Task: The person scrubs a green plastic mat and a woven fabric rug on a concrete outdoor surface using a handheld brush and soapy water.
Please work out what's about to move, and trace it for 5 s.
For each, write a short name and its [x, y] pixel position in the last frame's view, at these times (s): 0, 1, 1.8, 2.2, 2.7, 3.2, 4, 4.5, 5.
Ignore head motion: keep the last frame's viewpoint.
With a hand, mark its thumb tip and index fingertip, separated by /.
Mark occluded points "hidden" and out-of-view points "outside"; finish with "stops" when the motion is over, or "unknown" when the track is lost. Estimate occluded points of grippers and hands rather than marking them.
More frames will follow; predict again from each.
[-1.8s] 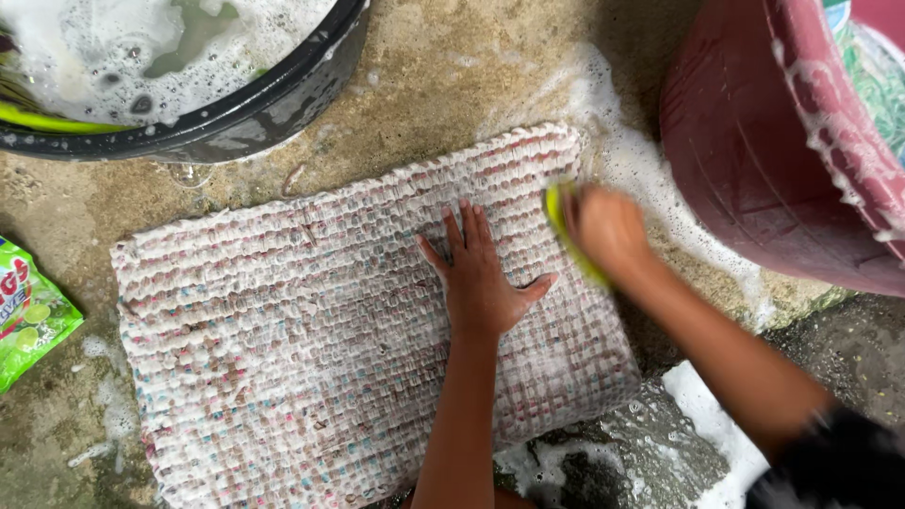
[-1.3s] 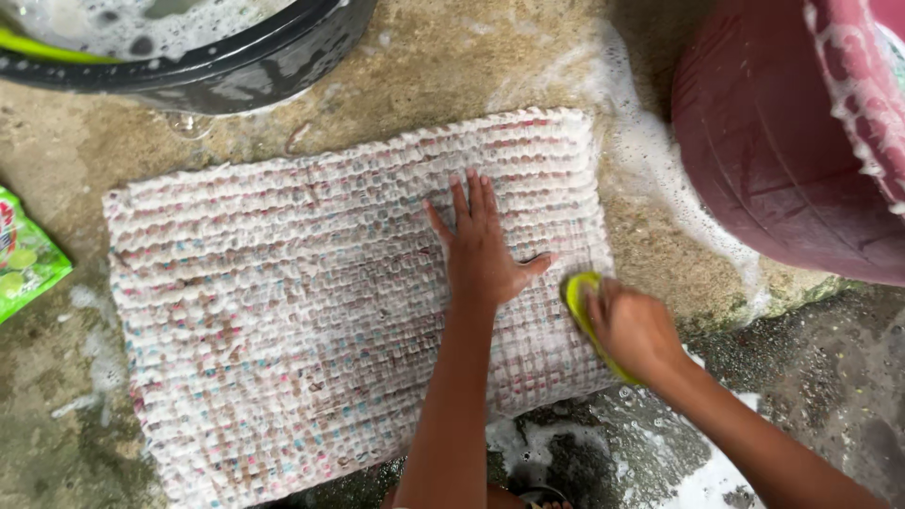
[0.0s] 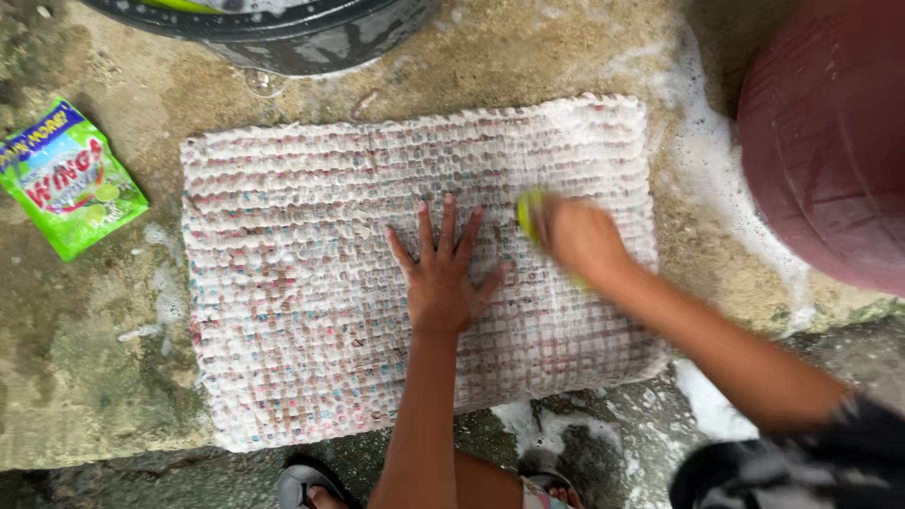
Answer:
yellow-green scrub brush: [549, 233] [566, 147] [429, 252] [490, 240] [574, 223] [509, 261] [328, 341] [444, 274] [637, 223]
left hand: [504, 266]/[476, 207] [352, 274]/[300, 240] [293, 305]/[257, 274] [282, 316]/[241, 280] [289, 303]/[253, 272] [319, 329]/[287, 290] [288, 352]/[253, 317] [294, 351]/[256, 315] [299, 346]/[259, 315]
right hand: [545, 215]/[557, 225] [550, 143]/[554, 132] [424, 265]/[443, 265] [469, 242]/[470, 235] [568, 211]/[595, 211] [488, 301]/[538, 231] [351, 367]/[359, 315] [434, 318]/[479, 283] [605, 242]/[665, 197]

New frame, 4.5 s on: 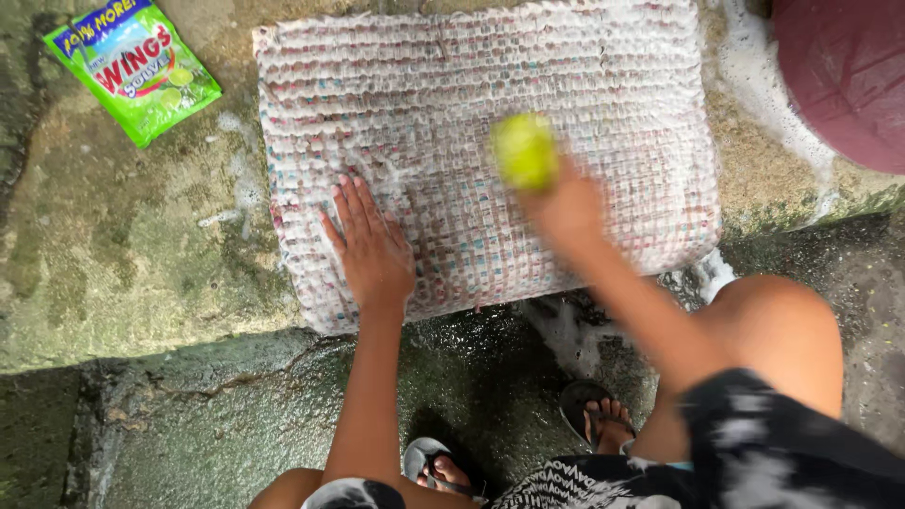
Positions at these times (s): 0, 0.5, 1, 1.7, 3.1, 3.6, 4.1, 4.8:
yellow-green scrub brush: [526, 154] [715, 96] [510, 72] [477, 28] [329, 207] [294, 39] [352, 29] [369, 205]
left hand: [389, 220]/[354, 181] [394, 215]/[355, 184] [381, 213]/[333, 186] [375, 208]/[324, 182] [336, 257]/[260, 266] [347, 264]/[260, 266] [343, 271]/[271, 259] [335, 282]/[292, 250]
right hand: [517, 195]/[556, 166] [683, 117]/[743, 68] [507, 104]/[528, 63] [468, 59]/[493, 28] [351, 235]/[329, 178] [311, 92]/[291, 16] [365, 76]/outside [392, 237]/[382, 185]

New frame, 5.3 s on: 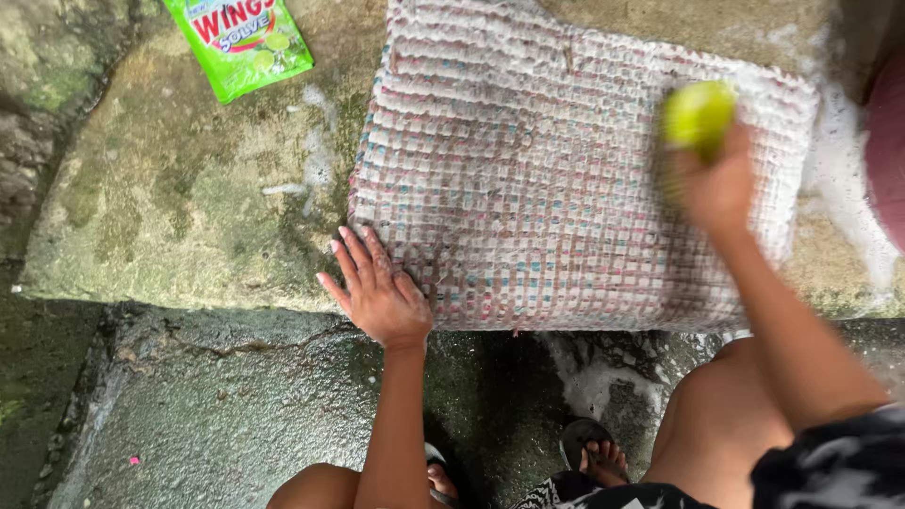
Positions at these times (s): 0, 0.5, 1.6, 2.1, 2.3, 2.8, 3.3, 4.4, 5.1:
yellow-green scrub brush: [697, 122] [785, 236] [666, 154] outside outside outside [824, 96] [740, 130] [600, 87]
left hand: [390, 266]/[364, 224] [399, 259]/[370, 218] [444, 72]/[399, 26] [425, 35]/outside [422, 30]/outside [415, 25]/outside [428, 35]/outside [456, 36]/outside [415, 161]/[391, 117]
right hand: [681, 133]/[703, 109] [737, 240]/[800, 214] [639, 175]/[692, 144] [439, 9]/outside outside [629, 17]/outside [794, 103]/[867, 80] [715, 164]/[748, 128] [590, 127]/[610, 95]

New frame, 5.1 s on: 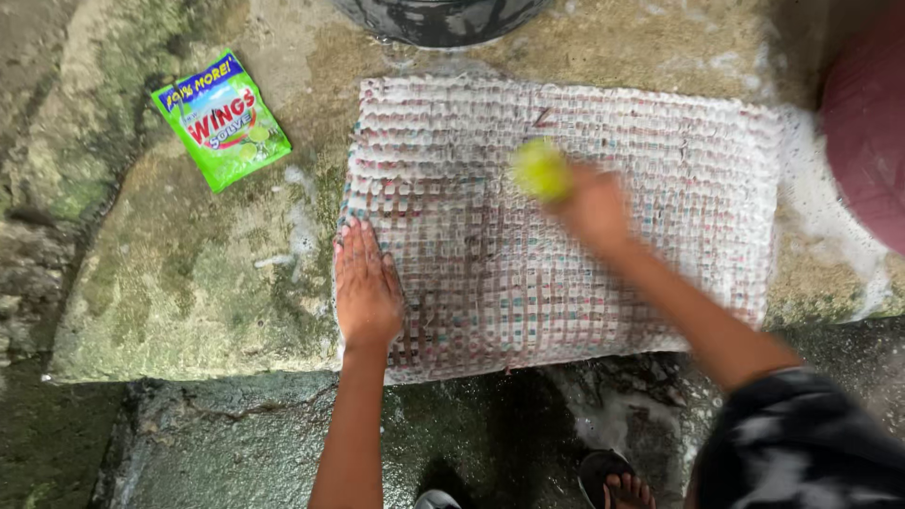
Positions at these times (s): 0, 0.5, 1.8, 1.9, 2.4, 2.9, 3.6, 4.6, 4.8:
yellow-green scrub brush: [543, 171] [472, 245] [401, 182] [398, 176] [403, 152] [577, 158] [694, 244] [483, 289] [721, 218]
left hand: [387, 258]/[362, 223] [390, 258]/[367, 225] [449, 315]/[361, 297] [449, 316]/[360, 298] [450, 318]/[365, 297] [454, 314]/[372, 294] [431, 313]/[379, 297] [415, 324]/[377, 305] [407, 325]/[371, 307]
right hand: [543, 205]/[554, 177] [482, 277]/[490, 249] [407, 204]/[399, 152] [403, 202]/[402, 146] [405, 183]/[406, 129] [564, 179]/[593, 128] [666, 247]/[716, 211] [482, 316]/[491, 277] [692, 225]/[755, 182]

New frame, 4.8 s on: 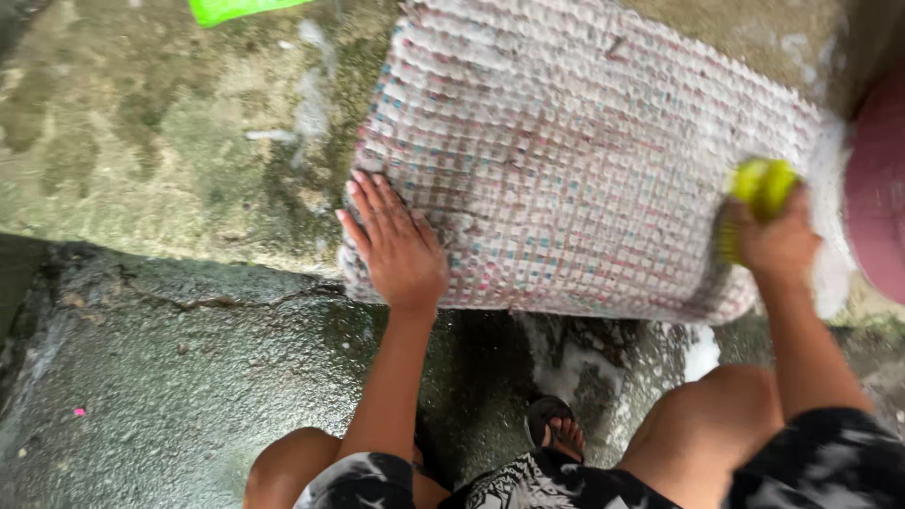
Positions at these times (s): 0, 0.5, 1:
yellow-green scrub brush: [759, 195] [356, 140] [387, 142]
left hand: [415, 211]/[375, 177] [419, 221]/[396, 214] [418, 220]/[391, 209]
right hand: [728, 193]/[812, 169] [377, 171]/[364, 124] [407, 173]/[396, 114]

